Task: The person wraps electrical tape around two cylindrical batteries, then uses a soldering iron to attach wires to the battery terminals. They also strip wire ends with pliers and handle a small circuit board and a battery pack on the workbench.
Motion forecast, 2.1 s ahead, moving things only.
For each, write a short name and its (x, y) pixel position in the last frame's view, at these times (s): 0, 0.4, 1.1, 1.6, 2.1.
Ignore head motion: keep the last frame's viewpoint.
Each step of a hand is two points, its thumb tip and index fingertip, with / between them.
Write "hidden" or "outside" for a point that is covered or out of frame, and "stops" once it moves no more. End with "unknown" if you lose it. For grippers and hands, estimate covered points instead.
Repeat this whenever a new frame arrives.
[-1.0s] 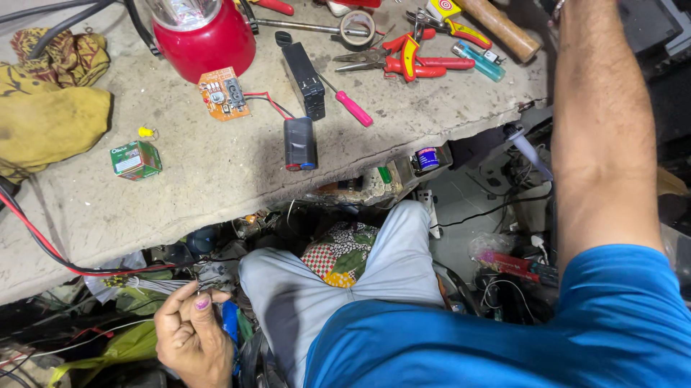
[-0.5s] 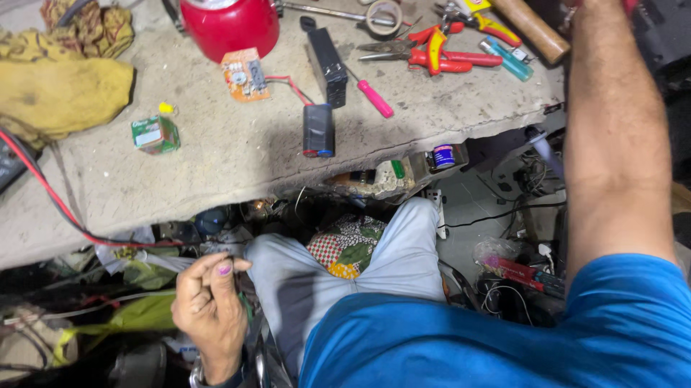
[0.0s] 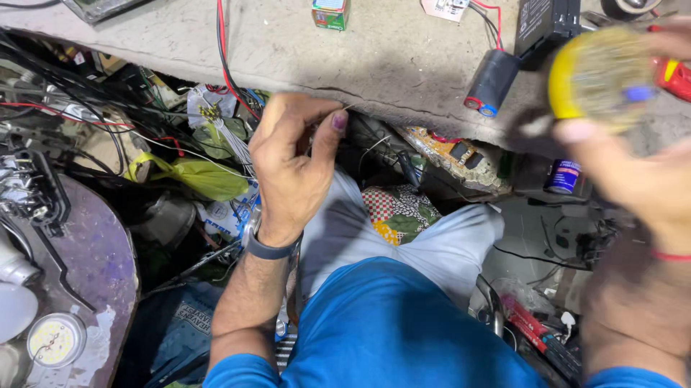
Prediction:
round yellow tin of soldering flux: (605, 81) (403, 78) stops
thin white wire: (211, 163) (227, 121) (228, 128) (255, 94) (208, 118)
left hand: (340, 114)/(333, 107) (370, 54)/(369, 46) (377, 54)/(365, 65) (401, 56)/(396, 54) (361, 48)/(353, 52)
right hand: (526, 129)/(644, 54) (397, 121)/(455, 9) (398, 129)/(449, 46) (408, 120)/(455, 51) (402, 123)/(452, 42)

